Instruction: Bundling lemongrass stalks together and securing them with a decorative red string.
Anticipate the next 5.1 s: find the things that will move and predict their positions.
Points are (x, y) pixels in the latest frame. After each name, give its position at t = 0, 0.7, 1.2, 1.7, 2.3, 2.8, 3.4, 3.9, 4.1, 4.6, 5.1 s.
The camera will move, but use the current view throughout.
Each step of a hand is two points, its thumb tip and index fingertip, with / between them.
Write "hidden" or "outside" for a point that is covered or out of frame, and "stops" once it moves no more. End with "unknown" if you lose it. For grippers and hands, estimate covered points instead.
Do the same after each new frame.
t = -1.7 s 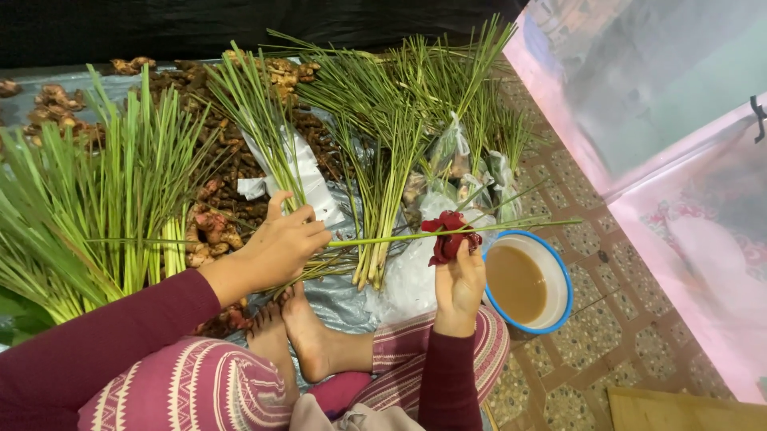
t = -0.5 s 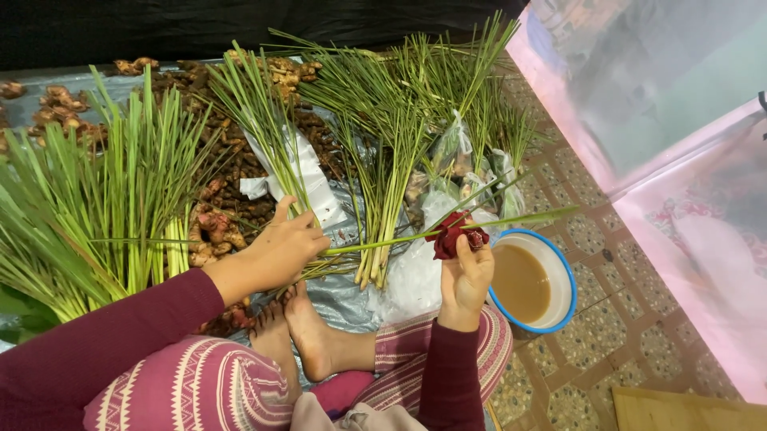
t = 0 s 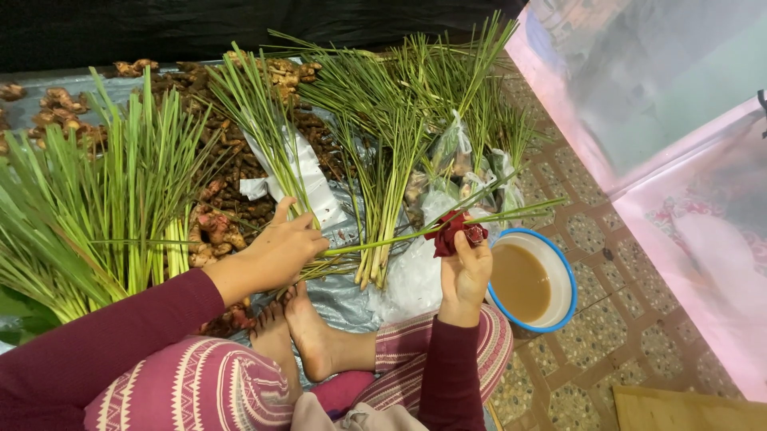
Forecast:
dark red cloth: (454, 232) (473, 229) (527, 235) (555, 256) (515, 252) (493, 256) (518, 269) (467, 253) (463, 254) (471, 250) (460, 248)
lemongrass stalk: (419, 233) (415, 234) (413, 239) (399, 227) (416, 229) (427, 215) (426, 228) (429, 233) (429, 235) (433, 244) (424, 245)
left hand: (308, 259)/(316, 249) (309, 257)/(314, 246) (308, 257)/(314, 245) (306, 250)/(309, 241) (317, 234)/(312, 232) (318, 225)/(309, 230) (322, 229)/(311, 234) (326, 232)/(318, 233) (324, 233)/(321, 234) (313, 232)/(316, 244) (308, 232)/(313, 242)
right hand: (460, 235)/(469, 222) (493, 224)/(494, 227) (551, 231)/(550, 233) (580, 263)/(583, 252) (521, 260)/(544, 246) (498, 270)/(518, 254) (502, 271)/(544, 272) (472, 263)/(492, 248) (472, 263)/(484, 247) (487, 253)/(505, 239) (471, 248)/(481, 238)

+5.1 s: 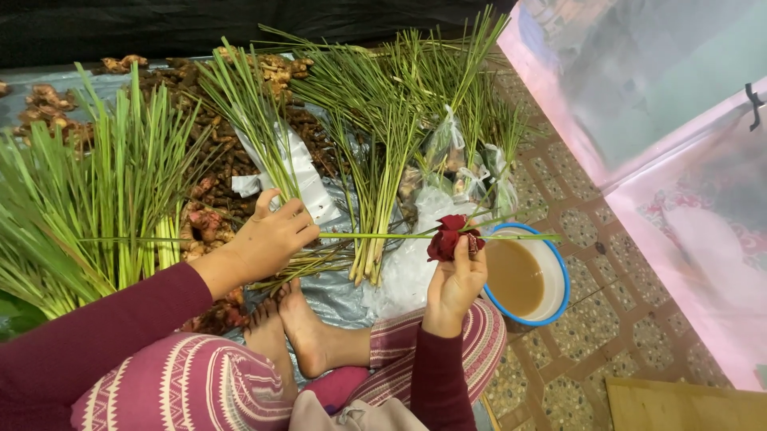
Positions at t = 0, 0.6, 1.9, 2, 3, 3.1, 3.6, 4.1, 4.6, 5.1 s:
dark red cloth: (453, 238) (476, 231) (515, 251) (485, 246) (478, 239) (483, 237) (504, 233) (523, 236) (581, 265) (411, 242)
lemongrass stalk: (417, 236) (422, 234) (408, 223) (408, 218) (424, 237) (425, 236) (427, 236) (420, 237) (390, 205) (406, 191)
left hand: (300, 225)/(306, 235) (311, 233)/(312, 237) (305, 227)/(301, 229) (301, 221)/(300, 229) (295, 225)/(309, 237) (298, 227)/(311, 238) (303, 228)/(313, 241) (297, 227)/(309, 238) (285, 227)/(282, 228) (306, 234)/(296, 230)
right hand: (464, 238)/(474, 227) (491, 231)/(496, 228) (549, 259)/(532, 253) (514, 257)/(505, 248) (501, 238)/(502, 233) (507, 237)/(508, 232) (530, 231)/(529, 227) (549, 234)/(548, 229) (615, 269)/(604, 263) (437, 238)/(429, 227)

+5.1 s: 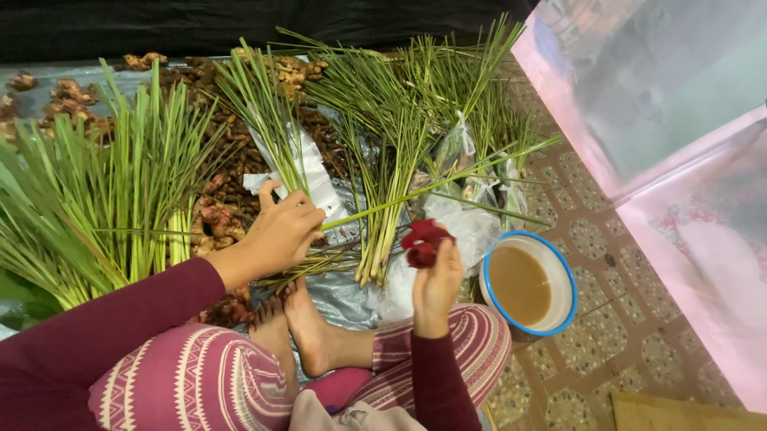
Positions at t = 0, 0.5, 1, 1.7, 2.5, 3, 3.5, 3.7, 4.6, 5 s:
dark red cloth: (424, 242) (389, 228) (429, 221) (499, 246) (438, 234) (432, 237) (433, 235) (437, 231) (400, 247) (347, 265)
lemongrass stalk: (422, 192) (424, 208) (425, 215) (422, 207) (447, 231) (443, 237) (440, 229) (441, 226) (408, 166) (339, 113)
left hand: (323, 229)/(314, 225) (330, 247)/(329, 240) (330, 250)/(329, 243) (326, 244)/(321, 239) (326, 245)/(315, 243) (325, 244)/(320, 241) (328, 249)/(322, 244) (333, 248)/(328, 244) (318, 241)/(318, 244) (302, 223)/(303, 222)
right hand: (450, 239)/(443, 227) (402, 221)/(404, 211) (449, 213)/(450, 211) (527, 250)/(526, 240) (464, 243)/(456, 211) (450, 245)/(447, 218) (447, 234)/(451, 222) (451, 228)/(458, 217) (406, 240)/(408, 229) (360, 253)/(354, 242)

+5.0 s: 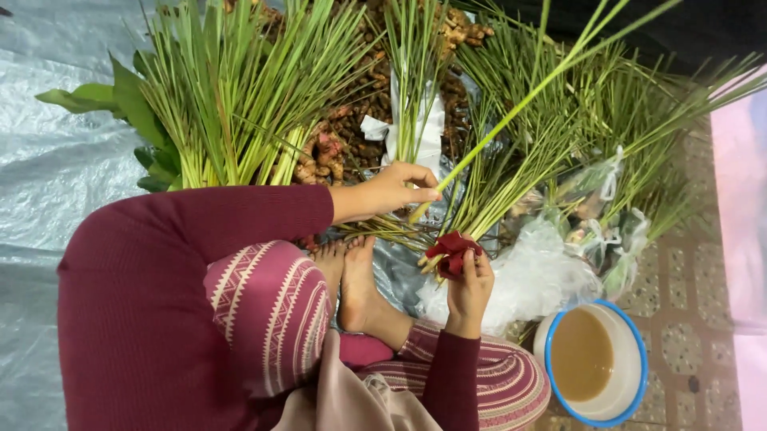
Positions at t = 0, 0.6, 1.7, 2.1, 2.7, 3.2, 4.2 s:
dark red cloth: (453, 254) (422, 230) (430, 259) (424, 255) (430, 260) (461, 278) (444, 263)
lemongrass stalk: (527, 98) (584, 134) (421, 87) (413, 92) (419, 100) stops
left hand: (436, 196)/(436, 195) (441, 211)/(442, 205) (402, 155)/(400, 155) (403, 156)/(400, 157) (406, 155)/(403, 159) (481, 201)/(486, 202) (405, 262)/(410, 244)
right hand: (472, 249)/(469, 234) (416, 225)/(427, 208) (437, 255)/(439, 244) (432, 250)/(431, 244) (438, 255)/(438, 246) (460, 270)/(466, 267) (434, 258)/(441, 267)

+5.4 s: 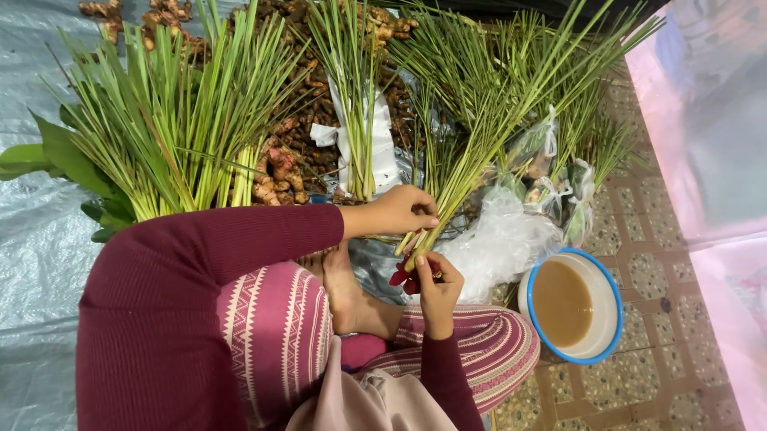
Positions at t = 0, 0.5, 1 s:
dark red cloth: (412, 274) (426, 255) (435, 254)
right hand: (420, 254)/(415, 257) (435, 240)/(433, 236) (439, 234)/(437, 236)

